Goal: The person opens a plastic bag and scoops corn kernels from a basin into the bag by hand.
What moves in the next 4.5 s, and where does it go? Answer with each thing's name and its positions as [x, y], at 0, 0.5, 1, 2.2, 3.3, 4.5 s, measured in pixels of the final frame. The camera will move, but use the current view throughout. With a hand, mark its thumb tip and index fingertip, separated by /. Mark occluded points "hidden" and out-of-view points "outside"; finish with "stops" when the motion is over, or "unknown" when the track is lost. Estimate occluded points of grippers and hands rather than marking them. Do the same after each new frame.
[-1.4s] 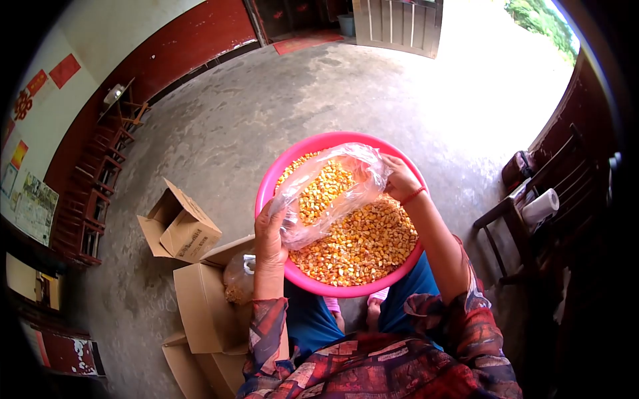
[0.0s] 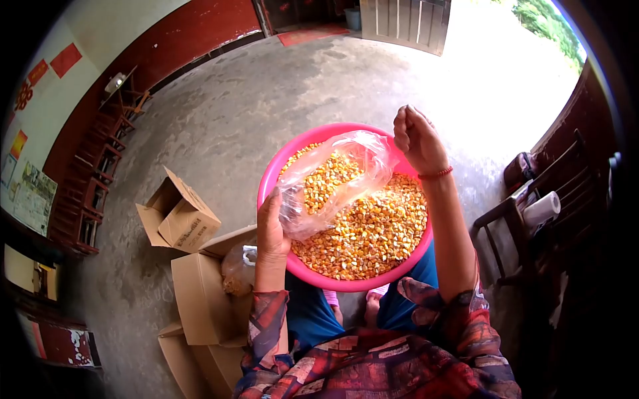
right hand: [412, 108]/[402, 118] [357, 180]/[356, 169] [363, 172]/[360, 163] [395, 139]/[390, 147] [330, 158]/[327, 163] [379, 157]/[372, 159]

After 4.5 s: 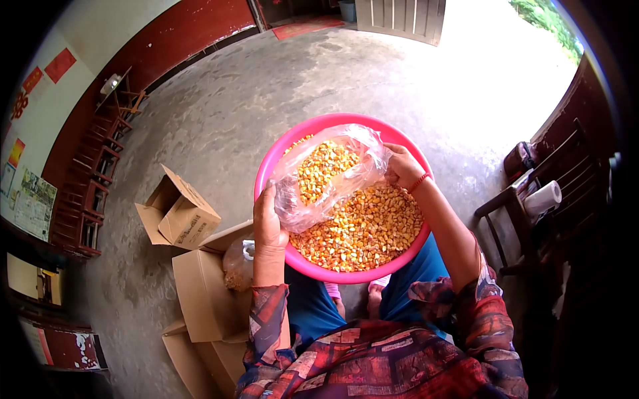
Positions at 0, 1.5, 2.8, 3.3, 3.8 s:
clear plastic bag with corn kernels: [329, 176] [329, 175] [330, 207] [289, 166] [291, 222]
right hand: [376, 147]/[369, 149] [372, 169]/[379, 127] [406, 205]/[397, 215] [434, 74]/[414, 27] [315, 170]/[300, 110]

